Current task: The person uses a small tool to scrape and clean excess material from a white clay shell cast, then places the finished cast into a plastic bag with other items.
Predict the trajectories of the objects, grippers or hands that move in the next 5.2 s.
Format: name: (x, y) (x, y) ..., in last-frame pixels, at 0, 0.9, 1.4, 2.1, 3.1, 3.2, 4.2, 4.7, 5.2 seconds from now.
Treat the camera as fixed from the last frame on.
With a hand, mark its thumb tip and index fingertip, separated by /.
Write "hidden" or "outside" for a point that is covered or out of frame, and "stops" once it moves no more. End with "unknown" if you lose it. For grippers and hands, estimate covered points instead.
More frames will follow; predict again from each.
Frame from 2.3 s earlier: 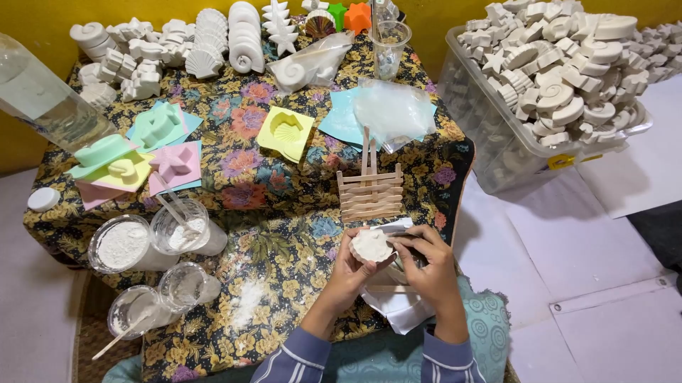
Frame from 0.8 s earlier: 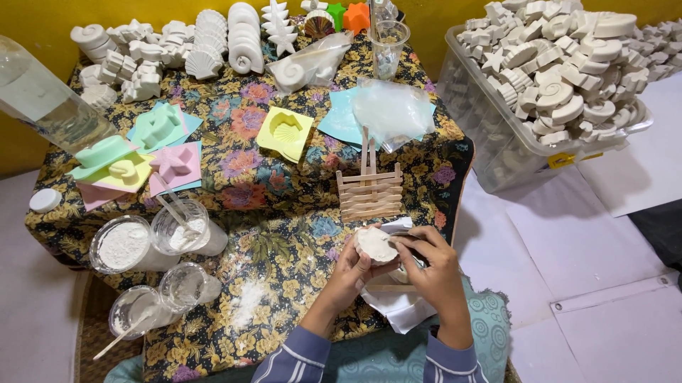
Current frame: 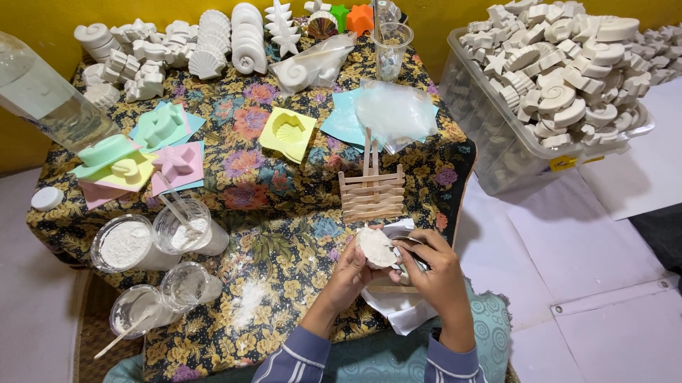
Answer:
white scallop shell cast: (376, 247) (386, 257) (376, 248) (376, 252) (380, 258) (383, 258) (385, 264) (384, 261) (372, 258)
small dark scraping tool: (410, 249) (408, 245) (411, 251) (410, 251) (419, 242) (417, 244) (419, 252) (423, 236) (408, 249)
left hand: (363, 251)/(380, 227) (378, 263)/(391, 237) (364, 252)/(384, 224) (358, 253)/(386, 226) (367, 258)/(391, 245) (370, 257)/(394, 248) (372, 256)/(393, 265) (368, 245)/(397, 255) (353, 240)/(395, 255)
right hand: (400, 251)/(399, 240) (399, 248)/(393, 236) (401, 255)/(398, 246) (400, 255)/(395, 245) (408, 244)/(406, 234) (406, 246)/(404, 237) (401, 255)/(400, 250) (407, 254)/(407, 238) (397, 259)/(389, 255)

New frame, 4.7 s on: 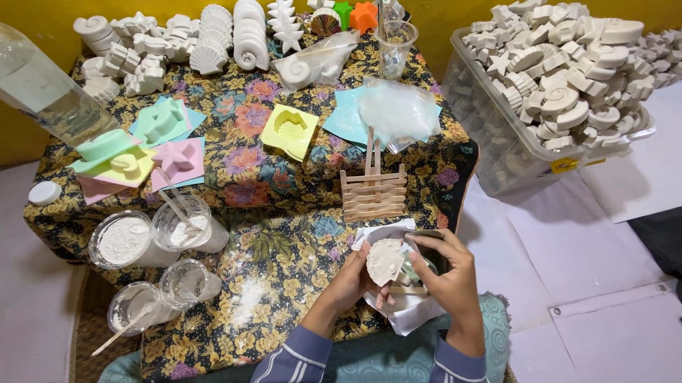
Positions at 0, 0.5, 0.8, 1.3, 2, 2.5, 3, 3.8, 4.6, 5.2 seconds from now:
white scallop shell cast: (385, 261) (373, 258) (368, 257) (368, 257) (384, 262) (384, 265) (385, 264) (382, 262) (384, 254) (390, 255)
small dark scraping tool: (425, 236) (410, 249) (414, 245) (416, 241) (409, 251) (409, 249) (423, 237) (413, 246) (417, 236) (418, 238)
left hand: (370, 245)/(398, 254) (354, 239)/(397, 255) (354, 239)/(397, 242) (354, 237)/(397, 240) (396, 278)/(383, 244) (400, 282)/(386, 247) (400, 283)/(386, 249) (399, 276)/(382, 245) (403, 284)/(384, 231) (398, 280)/(385, 239)
right hand: (409, 254)/(409, 237) (399, 259)/(391, 254) (405, 252)/(399, 249) (402, 248)/(398, 240) (401, 261)/(395, 250) (406, 255)/(397, 254) (424, 246)/(410, 243) (416, 260)/(399, 252) (412, 250)/(401, 242) (421, 252)/(406, 246)

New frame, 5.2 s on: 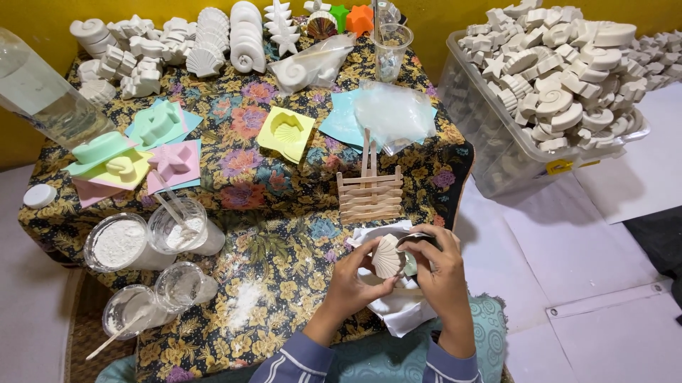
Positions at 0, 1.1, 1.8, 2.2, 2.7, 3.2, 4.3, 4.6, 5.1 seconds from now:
left hand: (395, 281)/(382, 240) (399, 288)/(372, 252) (398, 286)/(369, 249) (396, 279)/(367, 245) (397, 280)/(367, 246) (392, 276)/(364, 244) (380, 262)/(380, 239) (382, 260)/(387, 240) (376, 255)/(380, 237)
right hand: (418, 253)/(402, 247) (416, 254)/(404, 250) (410, 254)/(399, 253) (417, 256)/(405, 251) (414, 260)/(398, 252) (420, 253)/(404, 243) (404, 260)/(396, 254) (401, 260)/(395, 254) (418, 251)/(406, 248)

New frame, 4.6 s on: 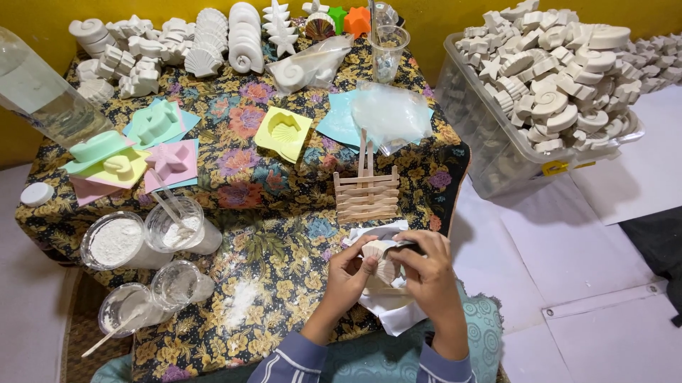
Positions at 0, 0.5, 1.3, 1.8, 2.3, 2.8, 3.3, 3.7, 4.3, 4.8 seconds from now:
white scallop shell cast: (380, 261) (378, 258) (372, 257) (372, 256) (372, 256) (368, 254) (368, 253) (368, 252) stops
small dark scraping tool: (403, 248) (413, 238) (414, 237) (406, 242) (402, 245) (402, 246) (400, 248) (407, 245) (406, 242) (410, 239)
left hand: (378, 260)/(383, 240) (372, 255)/(376, 237) (363, 252)/(369, 237) (366, 252)/(374, 246) (367, 254)/(373, 246) (364, 252)/(372, 247) (364, 251)/(371, 246) (367, 252)/(372, 244) (364, 252)/(369, 241) (357, 246)/(367, 239)
right hand: (397, 260)/(391, 254) (413, 251)/(401, 248) (421, 255)/(402, 245) (407, 256)/(394, 248) (398, 254)/(390, 251) (397, 256)/(390, 251) (396, 256)/(387, 254) (404, 255)/(394, 252) (406, 251)/(393, 251) (410, 250)/(397, 246)

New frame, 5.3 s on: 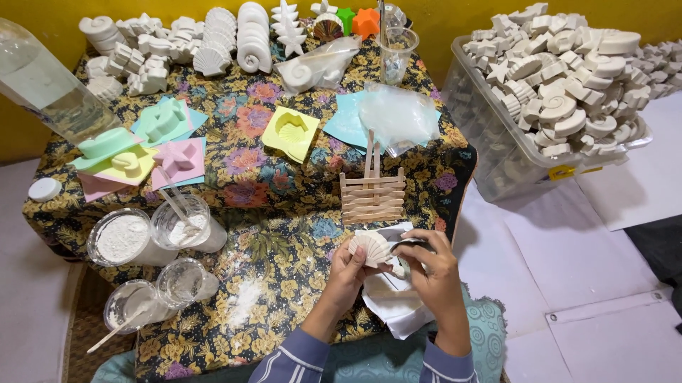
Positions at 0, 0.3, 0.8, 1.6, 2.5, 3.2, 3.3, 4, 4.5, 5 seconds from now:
white scallop shell cast: (370, 248) (370, 248) (367, 246) (370, 247) (377, 256) (379, 257) stops
small dark scraping tool: (408, 245) (409, 244) (402, 246) (386, 254) (398, 249) (400, 251) (392, 258) (402, 253) (419, 249) (408, 249)
left hand: (364, 247)/(374, 242) (362, 247)/(372, 241) (358, 247)/(371, 236) (352, 234)/(381, 227) (372, 248)/(391, 241) (373, 250)/(390, 246) (372, 248)/(388, 252) (374, 256)/(392, 240) (372, 258)/(385, 243) (375, 258)/(391, 246)
right hand: (405, 254)/(397, 249) (409, 254)/(397, 249) (392, 255)/(390, 249) (375, 264)/(374, 249) (388, 244)/(391, 234) (390, 243)/(391, 233) (378, 254)/(382, 242) (391, 244)/(395, 235) (409, 239)/(409, 232) (397, 244)/(399, 233)

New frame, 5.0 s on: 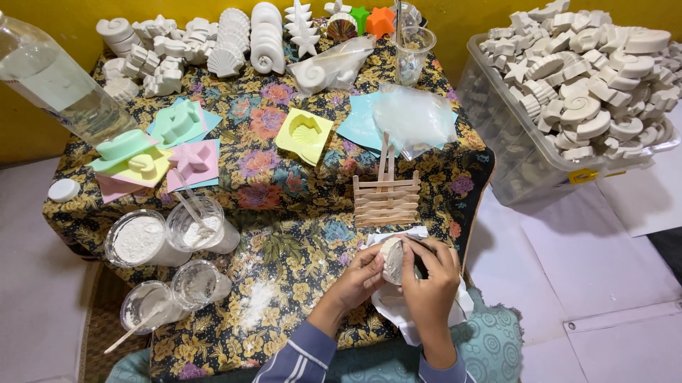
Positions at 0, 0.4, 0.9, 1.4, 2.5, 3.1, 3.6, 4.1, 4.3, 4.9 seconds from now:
white scallop shell cast: (393, 261) (393, 259) (387, 254) (384, 253) (378, 248) (380, 247) (382, 248) (386, 255) (390, 260) (381, 261)
small dark scraping tool: (419, 254) (419, 253) (401, 264) (399, 268) (410, 270) (413, 266) (431, 262) (420, 258) (420, 255) (414, 257)
left hand: (386, 262)/(401, 250) (385, 260)/(400, 247) (378, 254)/(390, 236) (376, 251)/(390, 239) (368, 248)/(383, 230) (364, 252)/(383, 226) (367, 253)/(385, 225) (372, 257)/(390, 234) (380, 262)/(397, 245) (371, 254)/(375, 265)
right hand: (408, 249)/(410, 238) (408, 248)/(409, 239) (386, 266)/(387, 257) (383, 272)/(383, 260) (396, 275)/(392, 265) (400, 269)/(397, 260) (417, 260)/(414, 252) (408, 260)/(404, 251) (409, 255)/(407, 247) (404, 259)/(401, 249)

